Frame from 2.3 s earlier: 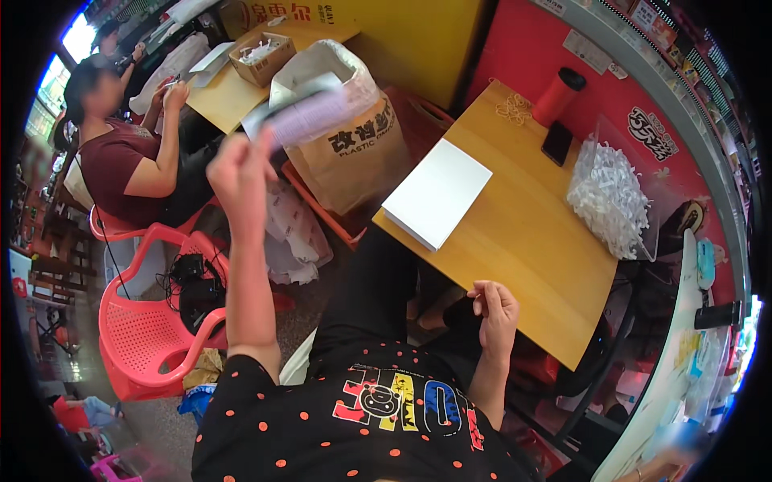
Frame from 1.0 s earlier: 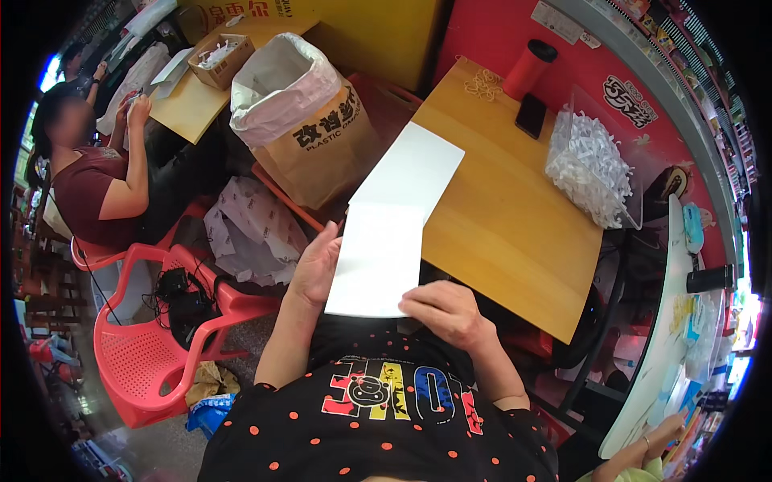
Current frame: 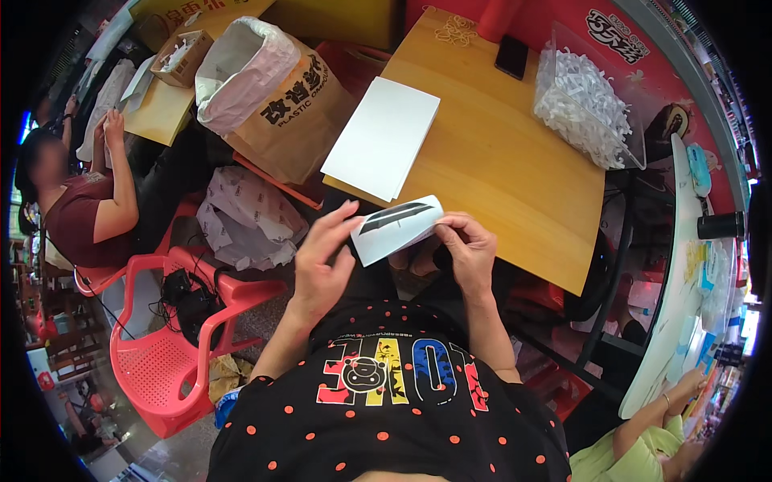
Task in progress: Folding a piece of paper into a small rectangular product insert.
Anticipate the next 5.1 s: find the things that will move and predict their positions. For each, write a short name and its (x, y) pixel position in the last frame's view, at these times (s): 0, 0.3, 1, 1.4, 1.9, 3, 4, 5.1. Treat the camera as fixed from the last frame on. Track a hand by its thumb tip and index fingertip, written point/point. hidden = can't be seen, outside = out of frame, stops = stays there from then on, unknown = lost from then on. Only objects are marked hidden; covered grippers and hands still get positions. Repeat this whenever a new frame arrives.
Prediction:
left hand: (345, 247)/(360, 221) (363, 255)/(369, 244) (367, 249)/(372, 237) (367, 247)/(375, 238) (365, 238)/(382, 234) (367, 236)/(382, 234) (372, 246)/(379, 237) (394, 256)/(393, 243)
right hand: (439, 227)/(438, 222) (432, 238)/(433, 232) (427, 234)/(430, 230) (431, 232)/(428, 231) (430, 232)/(432, 231) (418, 237)/(412, 232) (432, 250)/(436, 245) (440, 248)/(444, 241)

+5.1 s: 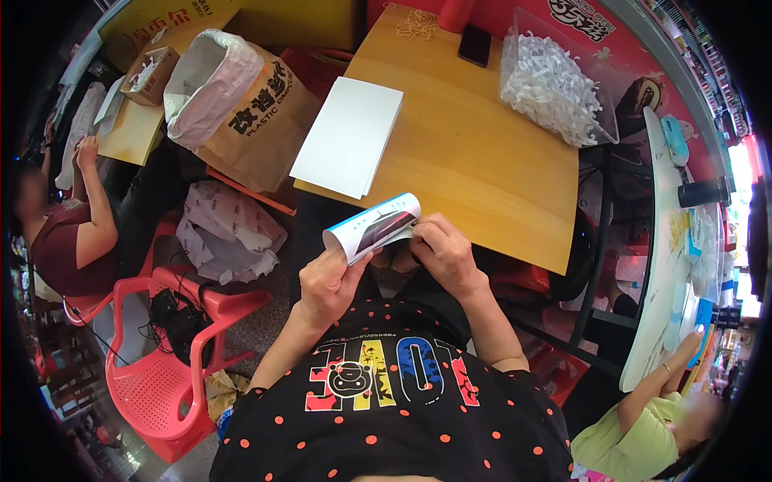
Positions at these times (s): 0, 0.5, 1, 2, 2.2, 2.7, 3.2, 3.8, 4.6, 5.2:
umbrella-print paper sheet: (373, 227) (376, 230) (377, 235) (390, 234) (397, 238) (374, 221) (386, 209) (389, 213) (381, 230) (169, 81)
white adhesive backing strip: hidden hidden hidden (407, 269) (452, 309) hidden hidden hidden hidden hidden
left hand: (368, 253)/(366, 239) (366, 260)/(362, 246) (366, 264)/(364, 249) (377, 263)/(379, 250) (383, 260)/(386, 249) (342, 221)/(358, 216) (356, 216)/(371, 211) (376, 226)/(380, 215) (347, 240)/(348, 248) (160, 105)/(144, 99)
right hand: (415, 240)/(417, 233) (425, 233)/(423, 233) (418, 238)/(421, 244) (428, 281)/(432, 283) (503, 249)/(502, 248) (532, 119)/(534, 117) (430, 212)/(438, 211) (405, 221)/(408, 209) (419, 234)/(421, 253) (415, 253)/(403, 246)

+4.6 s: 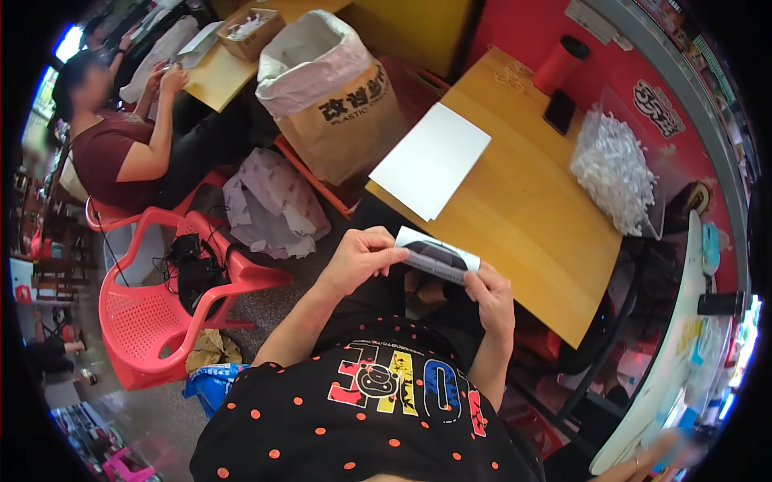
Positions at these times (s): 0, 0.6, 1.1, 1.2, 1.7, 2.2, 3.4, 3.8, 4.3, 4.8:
umbrella-print paper sheet: (437, 255) (286, 44) hidden hidden hidden hidden hidden hidden hidden hidden
umbrella-print paper sheet: (431, 160) (431, 160) (431, 160) (431, 160) (431, 160) (431, 160) (431, 160) (429, 160) (401, 221) (422, 269)
left hand: (404, 254)/(401, 261) (270, 63)/(255, 50) unknown
right hand: (469, 270)/(464, 287) (458, 286)/(449, 276) (433, 282)/(424, 272) (430, 282)/(421, 273) (424, 284)/(416, 275) (420, 288)/(413, 280) (429, 257)/(436, 239) (431, 221)/(433, 206) (439, 275)/(437, 255) (475, 281)/(474, 276)

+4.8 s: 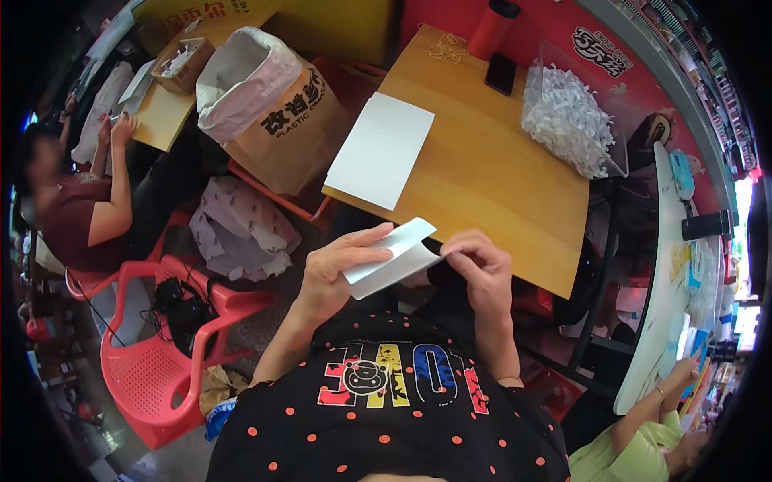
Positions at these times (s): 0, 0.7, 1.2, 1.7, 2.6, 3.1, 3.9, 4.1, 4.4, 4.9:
umbrella-print paper sheet: (392, 259) (424, 240) (410, 256) (409, 251) (386, 229) (392, 229) (398, 232) (395, 228) (389, 226) (403, 222)
left hand: (369, 269)/(388, 252) (362, 259)/(369, 243) (384, 281)/(396, 262) (386, 264)/(395, 255) (362, 236)/(376, 230) (368, 236)/(382, 231) (381, 241)/(393, 237) (379, 240)/(389, 234) (381, 245)/(386, 230) (398, 243)/(401, 229)
right hand: (446, 259)/(444, 254) (465, 245)/(467, 242) (456, 259)/(458, 255) (449, 254)/(449, 244) (424, 226)/(423, 220) (431, 234)/(428, 229) (427, 233)/(422, 227) (426, 228)/(422, 221) (434, 241)/(438, 234) (440, 244)/(443, 233)

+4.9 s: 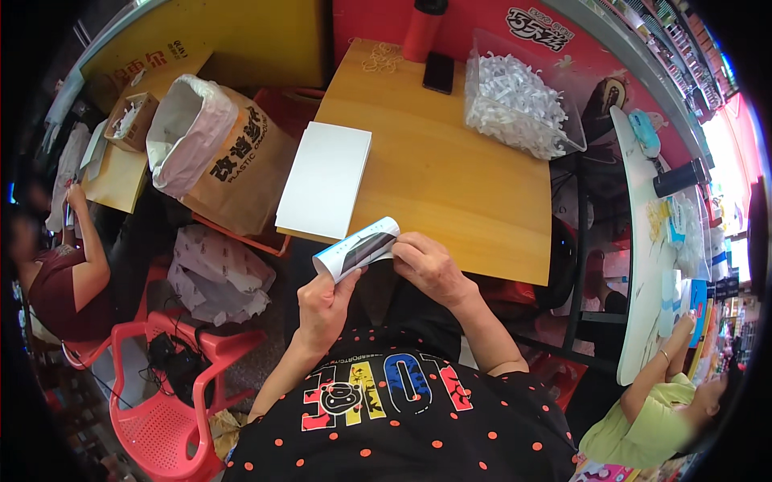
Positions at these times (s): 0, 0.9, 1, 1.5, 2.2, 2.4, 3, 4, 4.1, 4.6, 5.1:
umbrella-print paper sheet: (357, 248) (358, 247) (358, 248) (355, 250) (370, 263) (373, 262) (377, 259) (382, 262) (382, 261) (364, 264) (359, 249)
white adhesive backing strip: hidden hidden hidden hidden hidden hidden hidden (373, 329) (364, 356) hidden hidden
left hand: (355, 271)/(355, 256) (354, 271)/(354, 255) (354, 271)/(355, 255) (356, 274)/(350, 262) (363, 289)/(361, 276) (366, 288)/(365, 275) (374, 285)/(370, 271) (379, 289)/(378, 273) (376, 288)/(376, 271) (335, 268)/(350, 263) (333, 255)/(349, 249)
right hand: (399, 263)/(398, 253) (399, 256)/(399, 249) (399, 256)/(400, 249) (408, 247)/(410, 243) (405, 258)/(403, 260) (409, 260)/(410, 261) (416, 262)/(421, 252) (412, 346)/(400, 341) (420, 339)/(411, 333) (560, 110)/(568, 104) (404, 250)/(410, 243)

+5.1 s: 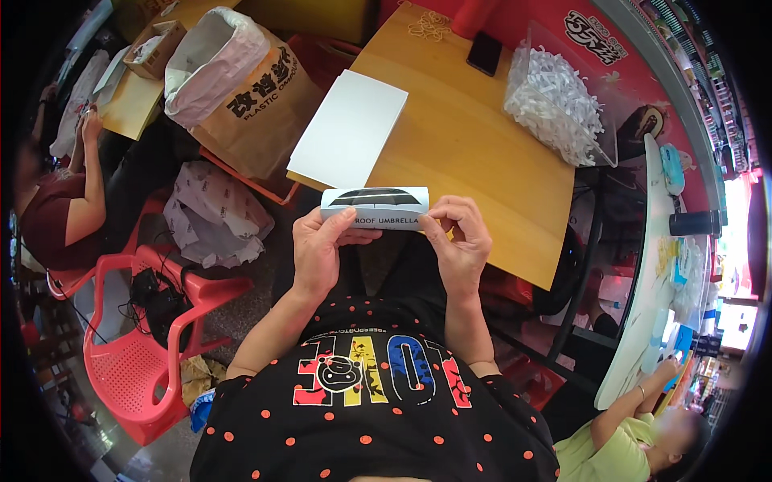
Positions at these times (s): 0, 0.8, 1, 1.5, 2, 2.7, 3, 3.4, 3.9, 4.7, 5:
umbrella-print paper sheet: (375, 208) (383, 213) (386, 214) (380, 217) (323, 198) hidden hidden hidden hidden hidden hidden
umbrella-print paper sheet: (349, 130) (349, 130) (349, 130) (349, 130) (349, 130) (349, 130) (345, 132) (340, 140) (322, 240) (362, 228) (361, 231)
left hand: (345, 210)/(364, 207) (366, 225)/(376, 217) (379, 225)/(379, 216) (342, 216)/(354, 223) (276, 206)/(277, 215) (228, 151)/(216, 137) (268, 221)/(270, 211) (298, 213)/(304, 208) (302, 226)/(308, 202) (303, 245)/(312, 222) (334, 262)/(344, 252)
right hand: (423, 220)/(431, 213) (398, 224)/(403, 208) (399, 222)/(403, 207) (420, 219)/(407, 221) (414, 219)/(402, 218) (362, 195)/(366, 171) (359, 194)/(356, 178) (366, 192)/(361, 186) (375, 285)/(368, 277) (402, 226)/(403, 222) (402, 232)/(405, 228)

